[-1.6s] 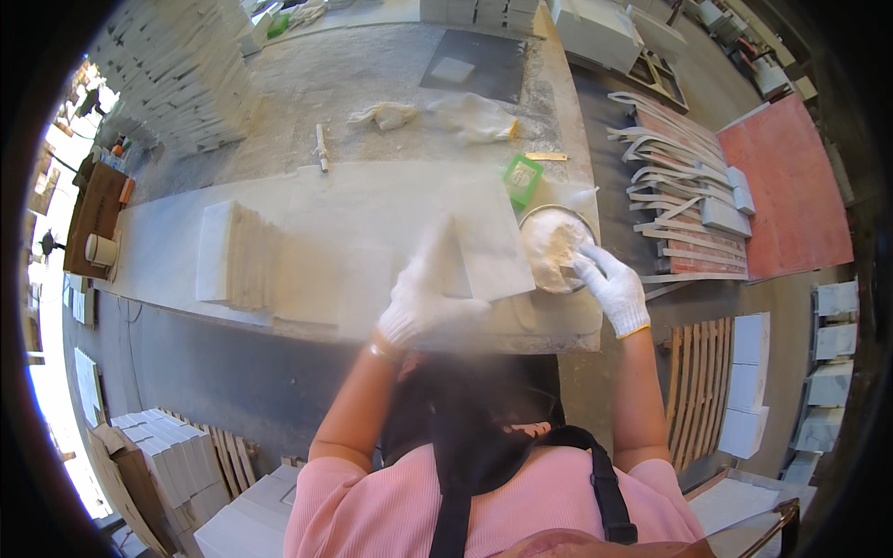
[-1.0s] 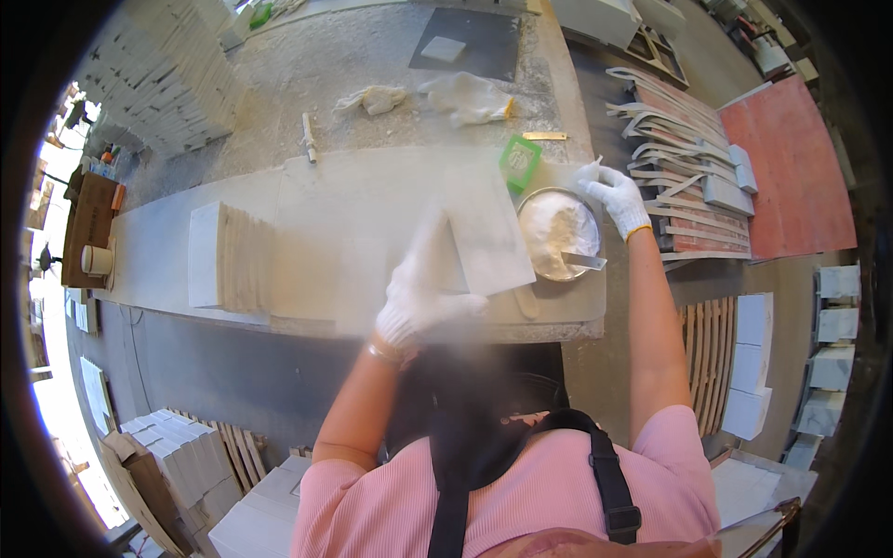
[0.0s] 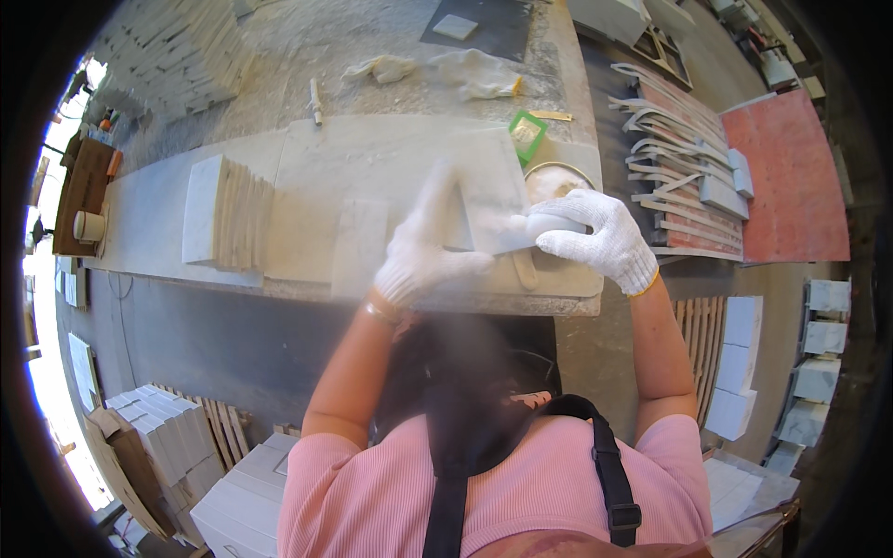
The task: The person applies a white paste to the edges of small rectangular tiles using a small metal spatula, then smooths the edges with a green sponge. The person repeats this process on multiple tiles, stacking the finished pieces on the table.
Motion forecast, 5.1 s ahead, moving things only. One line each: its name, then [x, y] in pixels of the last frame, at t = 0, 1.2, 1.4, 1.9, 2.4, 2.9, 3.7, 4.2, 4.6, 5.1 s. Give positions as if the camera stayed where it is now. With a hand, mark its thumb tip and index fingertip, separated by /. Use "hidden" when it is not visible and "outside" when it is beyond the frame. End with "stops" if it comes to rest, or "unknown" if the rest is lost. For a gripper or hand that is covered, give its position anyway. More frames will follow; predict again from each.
white marble tile: [491, 193] [493, 192] [493, 192] [495, 200] [469, 198] [451, 181] [465, 219] [519, 183] [528, 182] [527, 174]
small white squeeze bottle: [547, 226] [546, 224] [546, 220] [609, 154] [567, 153] [526, 214] [556, 174] [577, 153] stops
small metal spatula: [581, 234] [581, 234] [581, 234] [581, 234] hidden hidden hidden [572, 227] [581, 221] [590, 198]
right hand: [546, 244]/[540, 217] [543, 242]/[535, 217] [545, 241]/[536, 214] [606, 164]/[604, 143] [568, 159]/[569, 145] [528, 224]/[530, 206] [585, 194]/[573, 179] [575, 230]/[579, 223] [590, 228]/[590, 218] [599, 206]/[593, 195]

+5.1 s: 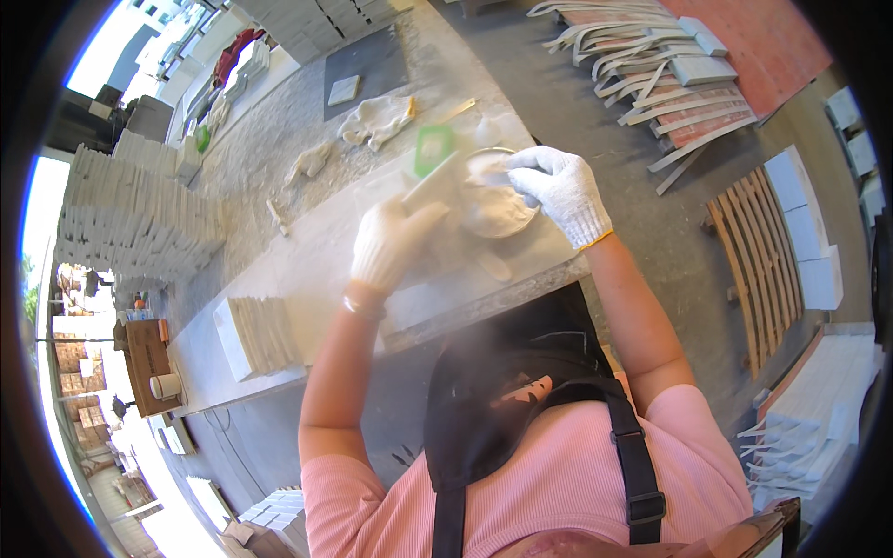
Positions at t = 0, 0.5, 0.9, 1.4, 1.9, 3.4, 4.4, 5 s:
white marble tile: [435, 188] [440, 187] [390, 249] [408, 263] [402, 258] [398, 252] [404, 258] [411, 236]
small metal spatula: [495, 174] [532, 190] [487, 199] [462, 219] [419, 217] [424, 219] [417, 236] [515, 179]
left hand: [440, 209]/[423, 220] [433, 210]/[425, 217] [365, 276]/[378, 266] [398, 305]/[394, 296] [438, 310]/[380, 263] [424, 305]/[382, 265] [431, 308]/[382, 263] [443, 310]/[402, 252]
right hand: [513, 174]/[506, 167] [555, 195]/[556, 173] [524, 206]/[520, 195] [492, 232]/[471, 212] [444, 224]/[419, 201] [451, 227]/[425, 209] [441, 241]/[417, 223] [535, 194]/[521, 179]

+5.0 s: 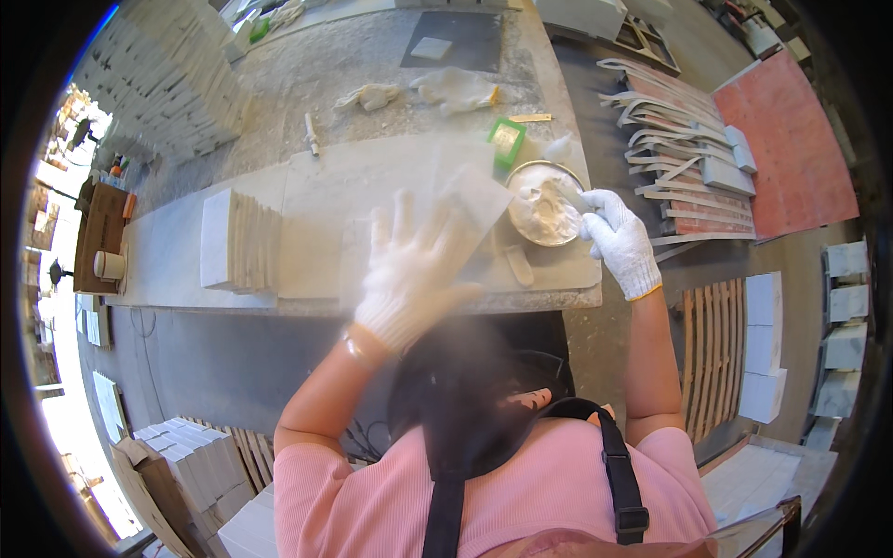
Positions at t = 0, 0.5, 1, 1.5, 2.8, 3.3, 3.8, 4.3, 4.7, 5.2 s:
white marble tile: [472, 206] [472, 203] [476, 184] [468, 205] [461, 198] [456, 229] [457, 228] [537, 290] [562, 310] [571, 311]
small metal spatula: [575, 199] [565, 208] [574, 218] stops
flat pale scraper blade: [519, 265] [519, 265] [519, 266] [545, 248] [468, 215] [522, 258] [512, 256] stops
left hand: [471, 289]/[457, 218] [476, 295]/[496, 251] [485, 275]/[497, 212] [462, 304]/[468, 257] [454, 286]/[469, 257] [403, 256]/[400, 241] [415, 257]/[419, 252] [488, 310]/[490, 297] [513, 326]/[512, 311] [517, 299]/[524, 310]
right hand: [585, 220]/[577, 202] [573, 216]/[570, 201] [525, 276]/[534, 265] [558, 253]/[559, 248] [492, 210]/[500, 205] [539, 261]/[540, 254] [543, 259]/[553, 231] [608, 227]/[637, 196] [636, 254]/[625, 234] [641, 301]/[618, 288]

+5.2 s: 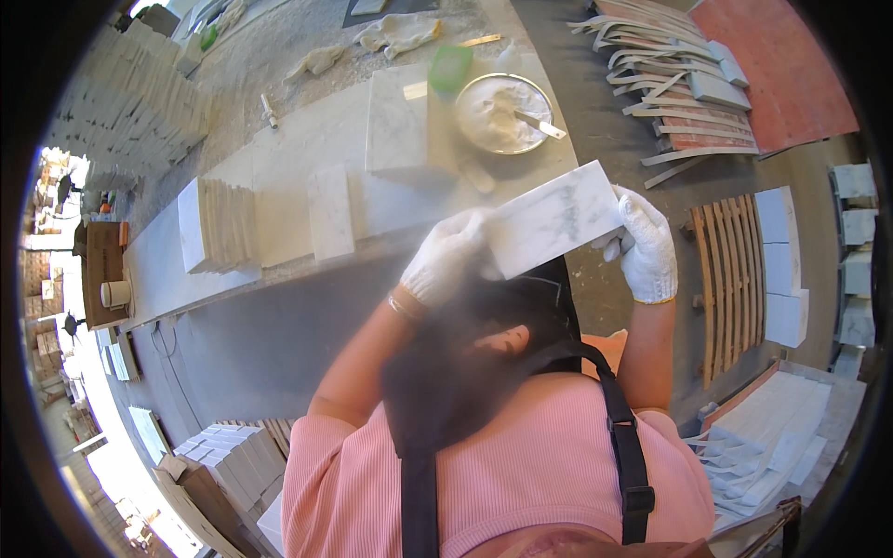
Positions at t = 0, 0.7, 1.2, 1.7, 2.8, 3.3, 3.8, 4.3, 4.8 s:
white marble tile: [548, 219] [551, 232] [523, 200] [517, 188] [500, 206] [421, 132] [425, 128] [442, 136] [438, 136]
green sanding sponge: [449, 68] [449, 68] [449, 68] [449, 68] [449, 68] [449, 68] [471, 76] [500, 88] [483, 113]
left hand: [483, 213]/[499, 228] [492, 205]/[519, 237] [508, 207]/[523, 208] [505, 207]/[517, 201] [469, 255]/[487, 163] [417, 189]/[400, 110] [426, 188]/[404, 118] [434, 179]/[427, 117] [436, 175]/[432, 114]
right hand: [624, 196]/[599, 189] [616, 189]/[592, 185] [554, 218]/[558, 186] [545, 242]/[589, 184] [532, 172]/[508, 167] [505, 137]/[502, 118] [422, 85]/[440, 65] [512, 90]/[492, 45] [476, 126]/[476, 73]

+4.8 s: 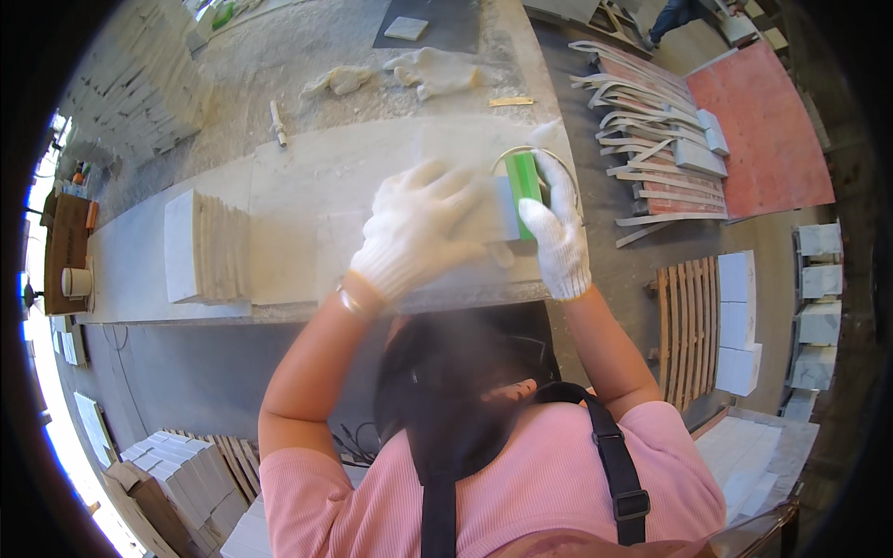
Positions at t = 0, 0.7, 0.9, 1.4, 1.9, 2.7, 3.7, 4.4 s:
white marble tile: [481, 212] [490, 215] [479, 218] [493, 217] [486, 215] [480, 219] [494, 270] [511, 286]
green sanding sponge: [525, 194] [519, 176] [514, 201] [518, 171] [535, 206] [519, 203] [539, 257] [568, 265]
left hand: [473, 252]/[479, 187] [473, 253]/[481, 188] [471, 257]/[482, 191] [471, 253]/[482, 186] [474, 254]/[478, 191] [468, 249]/[477, 190] [463, 307]/[476, 241] [477, 321]/[494, 261]
right hand: [523, 211]/[530, 153] [524, 221]/[528, 163] [525, 235]/[523, 179] [524, 208]/[529, 154] [539, 219]/[539, 161] [520, 218]/[529, 157] [554, 272]/[540, 262] [539, 310]/[519, 263]

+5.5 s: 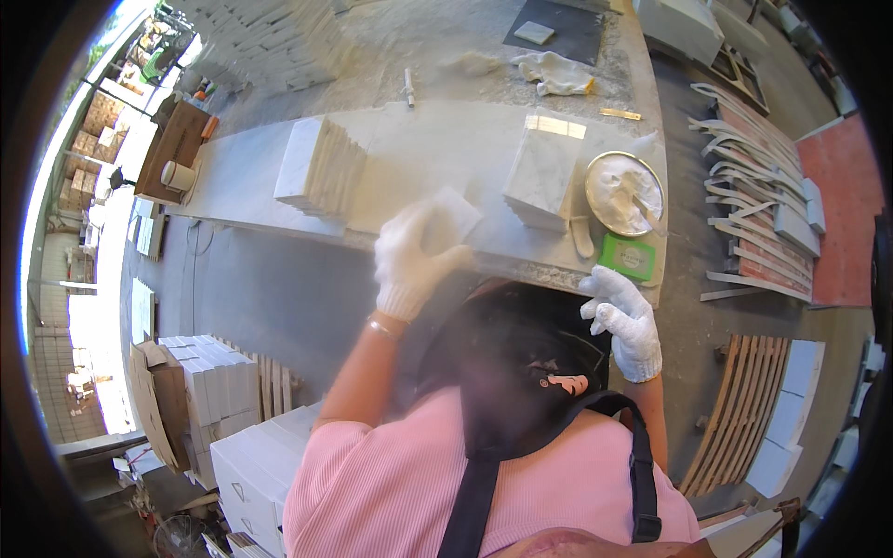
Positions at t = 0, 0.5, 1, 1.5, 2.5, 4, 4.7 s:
white marble tile: [449, 219] [449, 217] [445, 196] [445, 196] [445, 196] hidden hidden
white marble tile: [544, 165] [544, 165] [544, 165] [552, 181] [582, 267] [443, 221] [430, 194]
left hand: [465, 254]/[434, 204] [465, 199]/[427, 171] [499, 210]/[500, 189] [494, 229]/[507, 223] [553, 299]/[563, 277] [426, 237]/[432, 227] [515, 212]/[518, 175]
right hand: [596, 307]/[593, 270] [601, 301]/[599, 269] [577, 238]/[577, 204] [605, 236]/[584, 234] [626, 227]/[610, 230] [600, 255]/[601, 237] [577, 247]/[586, 210]

